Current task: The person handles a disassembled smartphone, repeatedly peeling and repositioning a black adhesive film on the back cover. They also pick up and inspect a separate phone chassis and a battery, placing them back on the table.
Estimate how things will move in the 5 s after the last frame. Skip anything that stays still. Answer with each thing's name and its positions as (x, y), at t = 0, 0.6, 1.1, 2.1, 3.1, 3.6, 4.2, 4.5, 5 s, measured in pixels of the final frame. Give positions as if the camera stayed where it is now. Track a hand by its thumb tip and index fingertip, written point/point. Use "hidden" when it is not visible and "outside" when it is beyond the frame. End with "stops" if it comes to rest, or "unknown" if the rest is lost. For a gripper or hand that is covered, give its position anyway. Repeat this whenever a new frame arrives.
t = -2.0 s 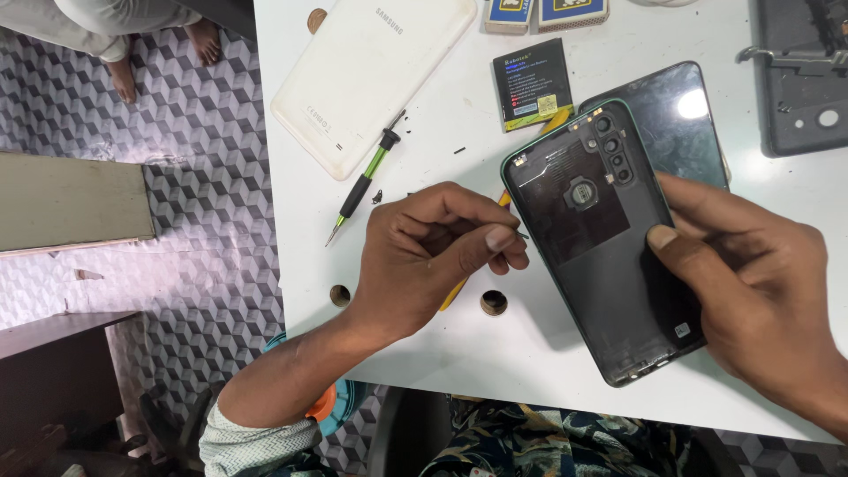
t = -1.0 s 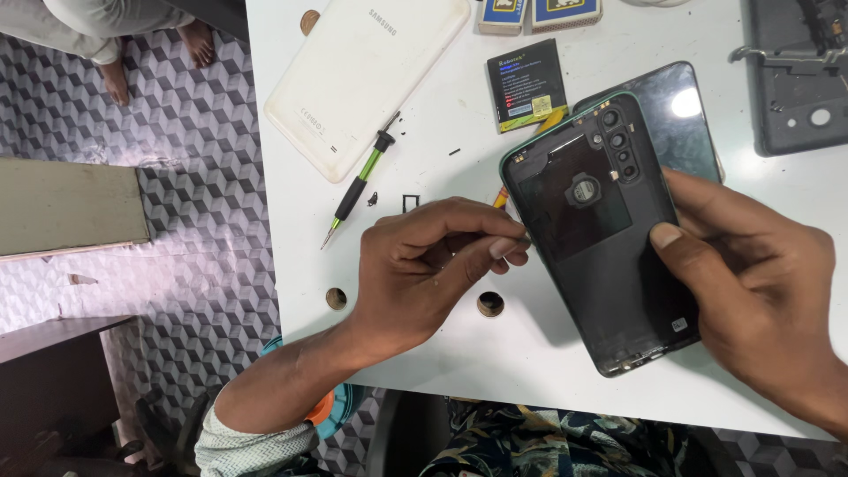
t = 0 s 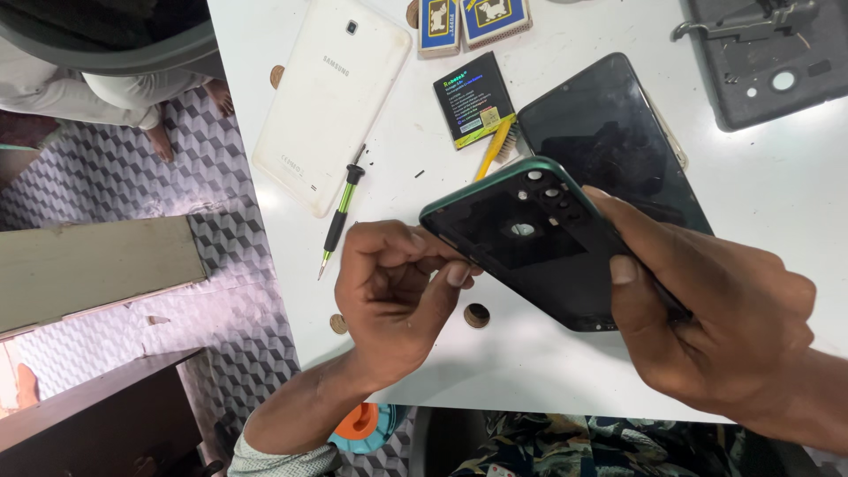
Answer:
black phone back cover with green rim: (550, 245) (543, 253) (543, 256) (545, 255) (551, 254) (566, 271) (570, 255) (578, 249) (576, 240)
left hand: (453, 265)/(419, 245) (453, 275)/(410, 265) (453, 270)/(408, 254) (452, 269)/(435, 236) (467, 281)/(471, 272) (480, 298)/(468, 279) (488, 281)/(485, 273) (491, 285)/(489, 270) (493, 276)/(487, 252)
right hand: (612, 259)/(604, 196) (611, 261)/(592, 208) (612, 263)/(594, 213) (614, 271)/(600, 200) (618, 254)/(605, 193) (623, 269)/(596, 208) (629, 252)/(611, 191) (633, 249)/(621, 187) (634, 245)/(631, 176)

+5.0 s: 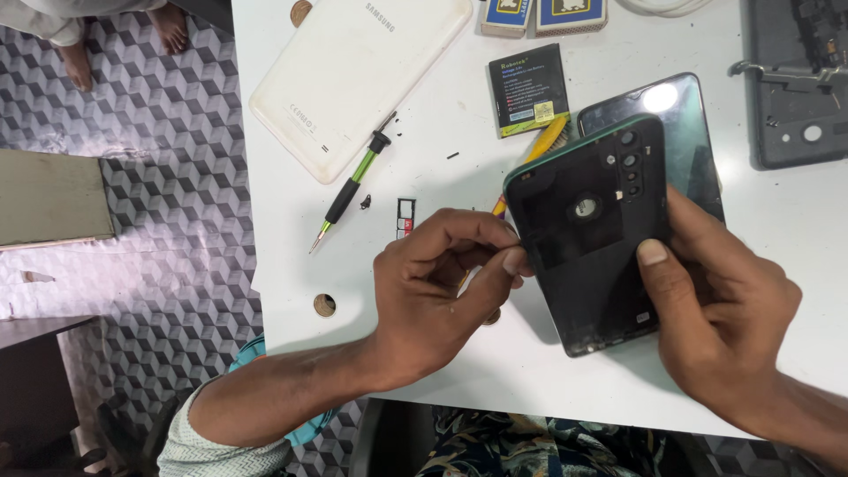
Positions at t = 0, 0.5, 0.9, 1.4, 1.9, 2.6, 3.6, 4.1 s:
black phone back cover with green rim: (592, 236) (602, 240) (606, 238) (603, 238) (620, 226) (608, 237) (661, 241) (637, 233)
left hand: (513, 263)/(508, 238) (517, 265)/(521, 249) (517, 265)/(520, 247) (508, 260)/(509, 246) (477, 237)/(475, 228) (505, 242)/(510, 212) (511, 274)/(522, 247) (505, 260)/(514, 236)
right hand: (651, 246)/(658, 178) (663, 245)/(668, 180) (663, 249)/(672, 183) (665, 248)/(673, 184) (690, 244)/(710, 178) (679, 256)/(692, 200) (732, 255)/(735, 181) (697, 247)/(689, 187)

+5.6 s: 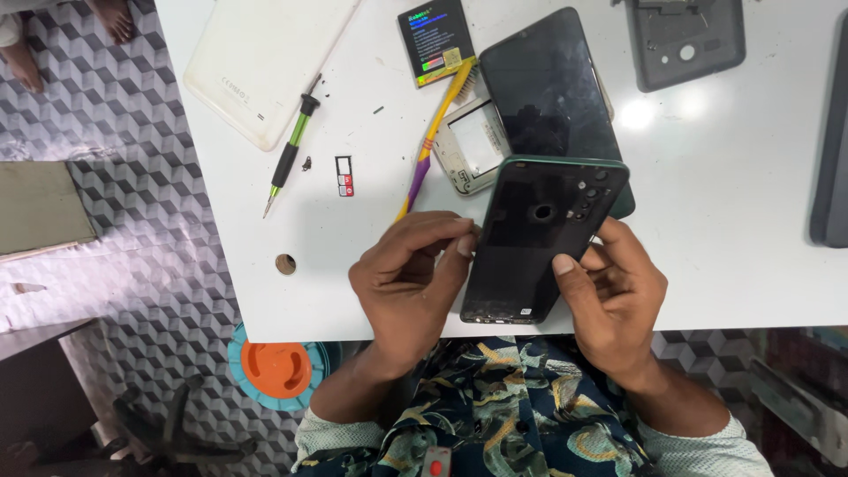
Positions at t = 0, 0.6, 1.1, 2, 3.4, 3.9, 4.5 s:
black phone back cover with green rim: (537, 241) (521, 248) (512, 254) (522, 251) (552, 256) (560, 254) (544, 234)
left hand: (466, 242)/(462, 222) (451, 234)/(452, 219) (443, 235)/(442, 220) (453, 248)/(455, 228) (498, 279)/(499, 259) (505, 274)/(506, 254) (391, 219)/(392, 225)
right hand: (563, 259)/(574, 211) (557, 266)/(564, 216) (551, 270)/(558, 222) (561, 268)/(573, 221) (573, 259)/(577, 201) (579, 259)/(581, 202) (567, 257)/(584, 205)

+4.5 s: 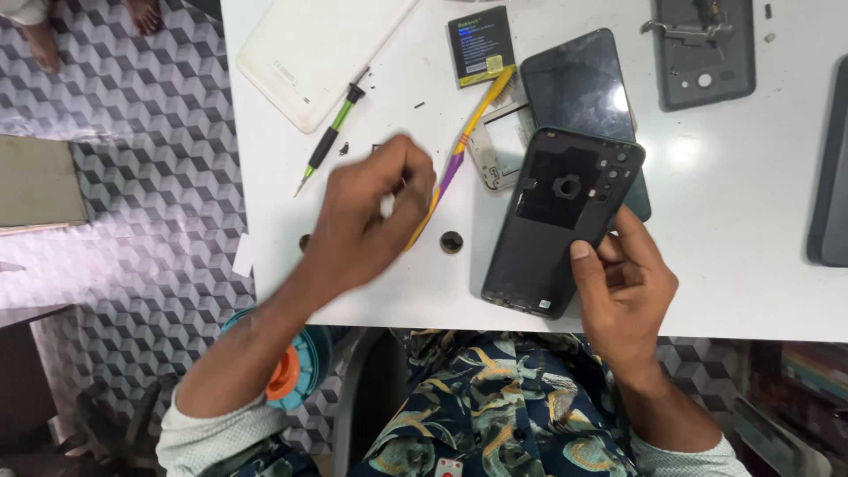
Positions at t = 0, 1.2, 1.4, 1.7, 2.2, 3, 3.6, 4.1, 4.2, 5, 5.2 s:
black phone back cover with green rim: (560, 221) (604, 219) (607, 219) (605, 218) (574, 204) (543, 179) (351, 99) (480, 150) (486, 148) (489, 145) (499, 160)
left hand: (417, 186)/(419, 191) (303, 70)/(296, 55) (354, 118)/(352, 112) (389, 130)/(365, 131) (519, 251)/(504, 168) (495, 193)/(500, 135) (310, 88)/(320, 41) (414, 133)/(421, 97) (421, 143)/(428, 105) (442, 191)/(420, 126) (475, 221)/(453, 145)
right hand: (581, 245)/(601, 196) (617, 243)/(634, 201) (618, 242)/(633, 201) (617, 242)/(633, 200) (602, 229)/(618, 174) (654, 207)/(650, 156) (663, 233)/(780, 159) (632, 220)/(740, 137) (618, 220)/(713, 119) (549, 122)/(497, 94) (548, 132)/(510, 104)

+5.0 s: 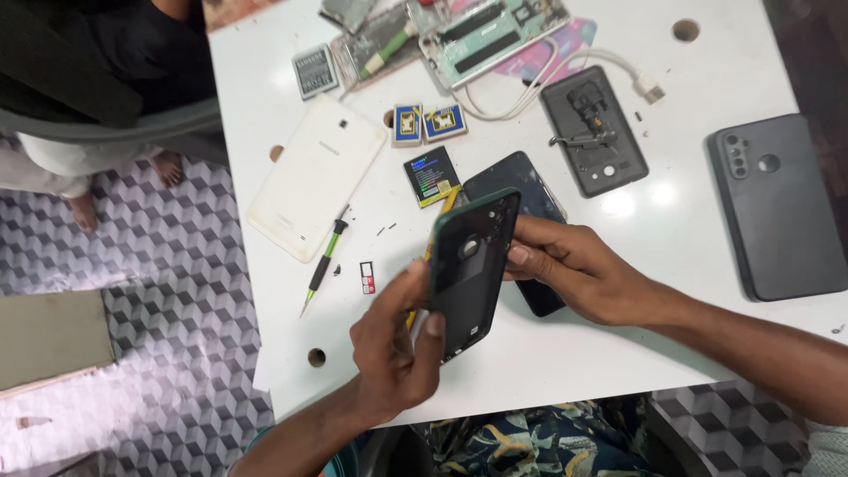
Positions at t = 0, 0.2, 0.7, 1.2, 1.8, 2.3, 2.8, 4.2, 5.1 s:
black phone back cover with green rim: (470, 272) (481, 278) (475, 267) (331, 174) (299, 162) (324, 186) (324, 178) stops
smartphone body with black screen: (523, 212) (523, 212) (523, 212) (523, 212) (534, 227) (543, 256) (537, 280) (501, 277) (471, 290)
left hand: (434, 310)/(415, 261) (464, 333)/(441, 274) (437, 302)/(415, 260) (298, 199)/(272, 169) (267, 174)/(252, 142) (291, 185)/(281, 163) (489, 332)/(494, 296) (462, 292)/(420, 236) (473, 305)/(425, 236)
right hand: (515, 254)/(474, 229) (517, 256)/(486, 232) (531, 265)/(540, 255) (512, 309)/(585, 192) (543, 284)/(592, 200) (561, 295)/(504, 233) (561, 323)/(503, 252) (523, 353)/(519, 230) (535, 355)/(497, 263)

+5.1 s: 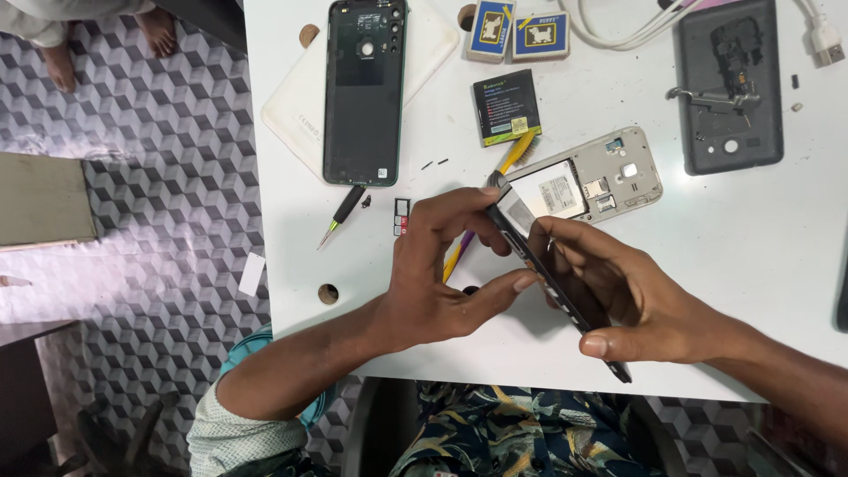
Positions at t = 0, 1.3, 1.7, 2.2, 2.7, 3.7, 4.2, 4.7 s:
smartphone body with black screen: (556, 276) (555, 273) (553, 273) (553, 254) (545, 225) (506, 257) (507, 256) (532, 223)
left hand: (526, 279)/(485, 191) (527, 278)/(487, 200) (530, 284)/(484, 201) (514, 260)/(487, 183) (492, 237)/(494, 195) (483, 224)/(501, 197) (483, 223)/(500, 199) (478, 217)/(491, 183)
right hand: (588, 343)/(547, 228) (583, 343)/(553, 228) (582, 345)/(550, 227) (567, 341)/(567, 207) (537, 323)/(600, 190) (528, 383)/(535, 273) (525, 382)/(533, 273) (563, 330)/(600, 192)

